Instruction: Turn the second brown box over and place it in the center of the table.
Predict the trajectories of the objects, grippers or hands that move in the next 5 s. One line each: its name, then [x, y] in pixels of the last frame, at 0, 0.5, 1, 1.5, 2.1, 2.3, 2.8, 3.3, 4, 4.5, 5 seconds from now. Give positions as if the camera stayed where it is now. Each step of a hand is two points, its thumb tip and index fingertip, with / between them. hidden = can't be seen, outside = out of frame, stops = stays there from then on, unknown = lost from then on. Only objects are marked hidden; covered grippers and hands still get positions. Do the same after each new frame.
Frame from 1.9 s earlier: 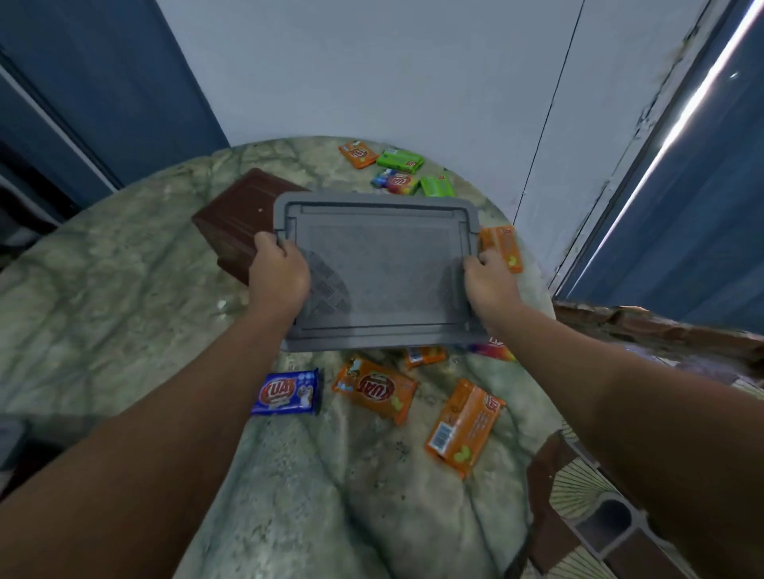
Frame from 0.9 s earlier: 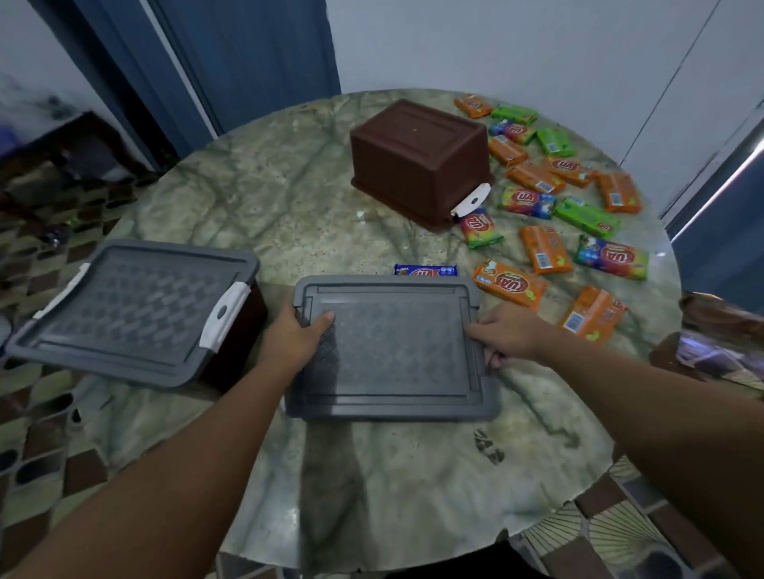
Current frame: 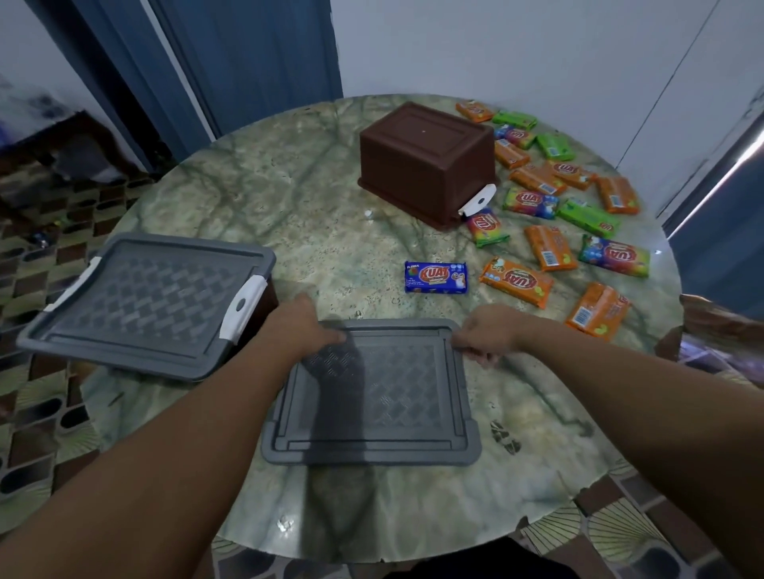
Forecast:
brown plastic box with white latches: [427, 164] [427, 164] [427, 164] [427, 164] [442, 158] [444, 149] [414, 174] [406, 170] [431, 216] [433, 250] [463, 338]
left hand: [348, 335]/[306, 308] [429, 232]/[420, 243] [439, 215]/[436, 222] [424, 228]/[424, 229] [398, 221]/[399, 223] [369, 196]/[377, 204] [303, 124]/[339, 186] [347, 197]/[344, 188] [353, 193]/[346, 210] [351, 230]/[352, 233] [363, 301]/[374, 303]
right hand: [454, 338]/[476, 359] [496, 238]/[498, 248] [508, 198]/[505, 204] [484, 194]/[483, 199] [474, 182]/[483, 182] [486, 178]/[486, 153] [479, 174]/[467, 168] [506, 189]/[510, 142] [510, 185]/[505, 177] [522, 200]/[502, 222] [534, 254]/[522, 268]

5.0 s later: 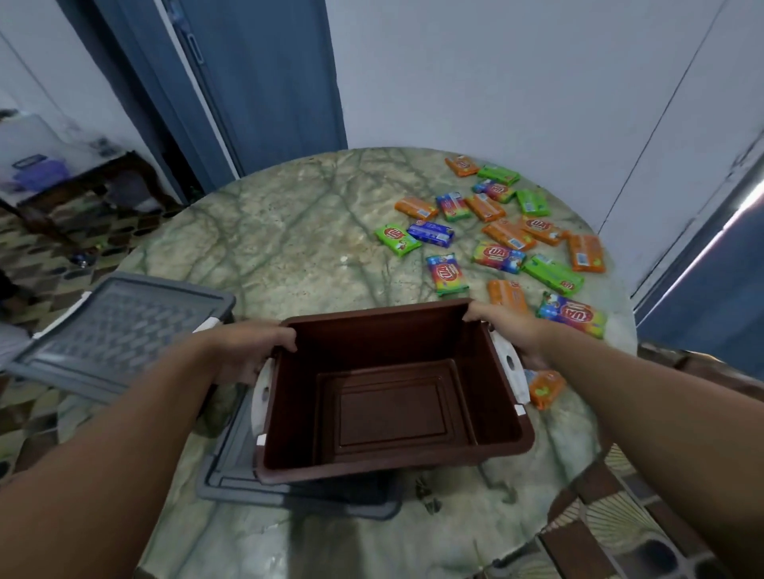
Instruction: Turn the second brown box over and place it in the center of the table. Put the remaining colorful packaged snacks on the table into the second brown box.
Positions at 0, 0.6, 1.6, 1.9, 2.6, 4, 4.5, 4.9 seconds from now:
brown plastic box with white latches: [392, 394] [390, 409] stops
blue snack packet: [394, 326] [394, 326] [404, 323] [408, 305] [401, 259] [380, 396] [387, 388] [354, 309]
orange snack packet: hidden hidden [459, 324] [458, 326] [466, 265] [418, 391] [417, 389] [407, 309]
left hand: [293, 353]/[307, 355] [368, 286]/[352, 288] [392, 326]/[394, 317] [400, 319]/[398, 308] [415, 269]/[396, 256] [365, 426]/[378, 379] [373, 401]/[383, 383] [355, 360]/[350, 344]
right hand: [459, 318]/[458, 329] [463, 289]/[462, 309] [468, 327]/[468, 312] [478, 343]/[473, 312] [444, 280]/[478, 259] [421, 423]/[410, 368] [423, 400]/[406, 363] [410, 350]/[430, 331]

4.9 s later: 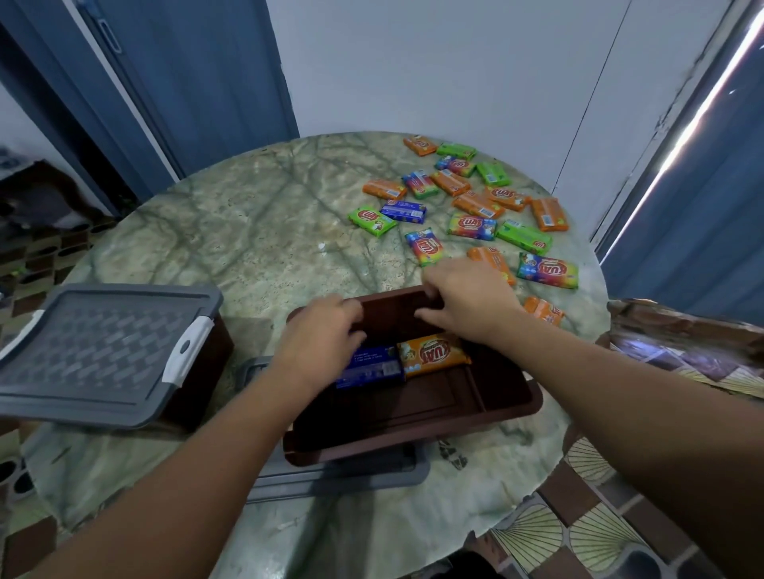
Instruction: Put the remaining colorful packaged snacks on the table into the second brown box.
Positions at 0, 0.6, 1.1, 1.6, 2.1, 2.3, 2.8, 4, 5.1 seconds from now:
brown plastic box with white latches: [408, 376] [407, 358] [371, 292] [365, 277] stops
orange snack packet: [542, 313] [542, 313] [542, 313] [542, 313] [542, 313] [542, 313] [546, 321] [543, 240] [361, 264]
rainbow snack packet: [548, 271] [548, 271] [548, 271] [548, 271] [548, 271] [548, 271] [548, 268] [558, 260] [391, 267]
left hand: [365, 334]/[357, 319] [310, 307]/[299, 312] [303, 243]/[298, 247] [308, 233]/[291, 235] [448, 221]/[442, 225] [506, 242]/[500, 246] [551, 320]/[524, 303] [554, 254]/[532, 241] [370, 284]/[348, 252]
right hand: [417, 315]/[435, 294] [468, 292]/[472, 276] [443, 239]/[452, 241] [432, 224]/[442, 233] [490, 239]/[494, 247] [536, 261]/[536, 263] [556, 288]/[550, 277] [537, 270]/[566, 262] [388, 293]/[395, 252]

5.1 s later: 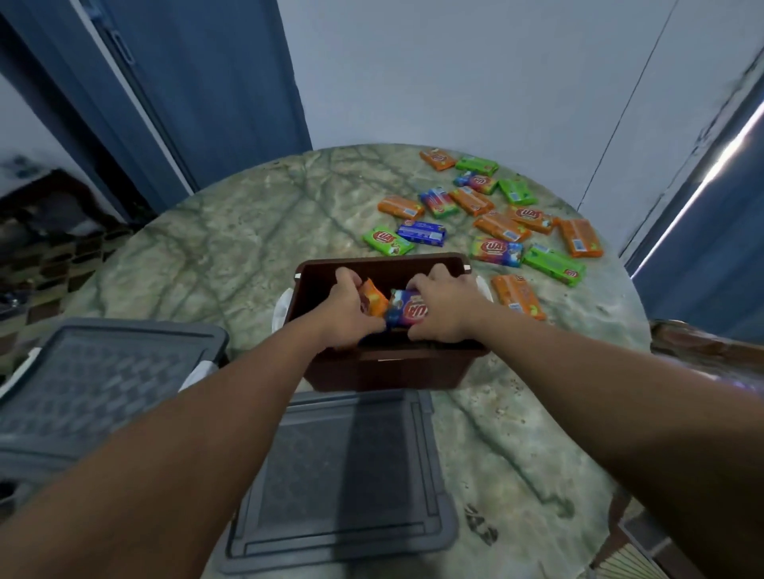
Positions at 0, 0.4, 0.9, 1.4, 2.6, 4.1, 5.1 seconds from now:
brown plastic box with white latches: [384, 325] [384, 325] [384, 325] [382, 320] [375, 293] stops
orange snack packet: [374, 298] [372, 340] [373, 347] [362, 330] stops
rainbow snack packet: [407, 308] [409, 342] [402, 345] [416, 324] stops
orange snack packet: [518, 297] [518, 297] [518, 297] [518, 297] [518, 297] [533, 270] [435, 201]
green snack packet: [554, 264] [554, 264] [554, 264] [554, 264] [554, 264] [548, 278] [466, 220]
left hand: [384, 324]/[360, 288] [359, 343]/[370, 331] [365, 348]/[368, 331] [311, 299]/[282, 288] [390, 230]/[366, 215] [529, 295]/[518, 283] [449, 202]/[430, 212]
right hand: [404, 334]/[411, 286] [424, 341]/[400, 321] [406, 336]/[407, 315] [453, 295]/[465, 274] [483, 244]/[485, 262] [552, 298]/[563, 280] [447, 244]/[480, 214]

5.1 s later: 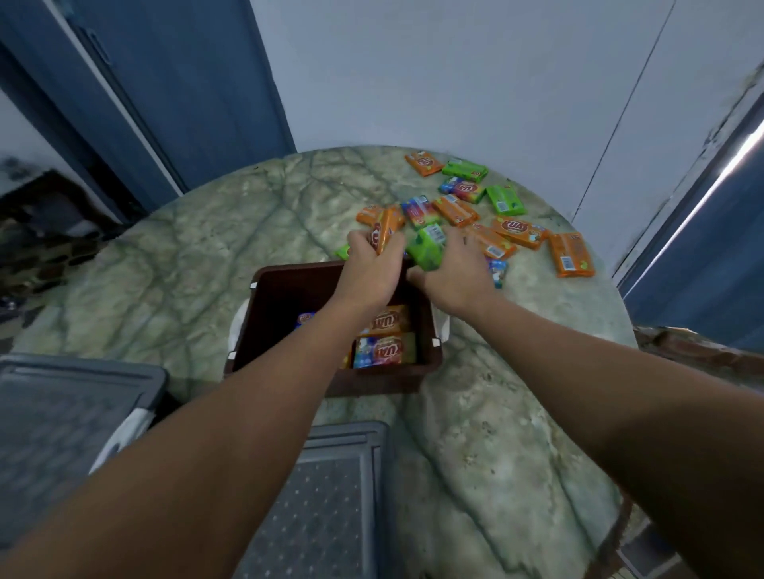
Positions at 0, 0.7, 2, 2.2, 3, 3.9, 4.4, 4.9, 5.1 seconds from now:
brown plastic box with white latches: [334, 328] [334, 328] [331, 329] [340, 327] [430, 328] stops
orange snack packet: [386, 229] [317, 329] [395, 319] stops
green snack packet: [427, 245] [355, 322] [452, 308] stops
green snack packet: [343, 252] [343, 252] [343, 252] [343, 252] [343, 252] [367, 261] [360, 264] [359, 258] [361, 239]
left hand: [401, 231]/[383, 239] [320, 345]/[323, 311] [257, 310]/[244, 306] [263, 309]/[251, 304] [338, 311]/[323, 299] [371, 260]/[361, 258] [373, 250]/[332, 247] [372, 265]/[362, 263] [361, 250]/[347, 247]
right hand: [404, 273]/[444, 236] [371, 339]/[361, 300] [416, 302]/[421, 274] [426, 302]/[430, 273] [504, 297]/[511, 273] [415, 265]/[414, 252] [414, 277]/[413, 265] stops

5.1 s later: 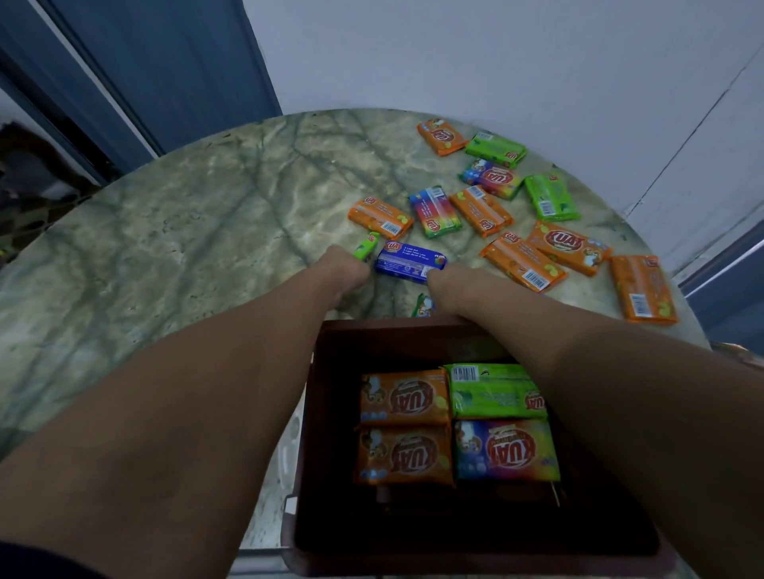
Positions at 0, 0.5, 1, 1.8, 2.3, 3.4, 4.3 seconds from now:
brown plastic box with white latches: [466, 448] [466, 448] [466, 448] [466, 448] [466, 448] [446, 417] [397, 384]
green snack packet: [364, 248] [366, 223] [406, 264] [430, 478] [434, 494] [391, 510] [391, 510]
rainbow snack packet: [424, 306] [422, 247] [472, 267] [531, 557] outside outside outside
left hand: [362, 272]/[345, 262] [381, 237]/[353, 233] [433, 289]/[385, 255] [421, 482]/[418, 418] [401, 459]/[422, 428] [316, 369]/[297, 338] [421, 279]/[386, 247]
right hand: [431, 314]/[435, 289] [406, 278]/[428, 225] [433, 287]/[466, 209] [494, 493]/[473, 391] [494, 490]/[472, 421] [548, 351]/[567, 317] [549, 283]/[539, 293]

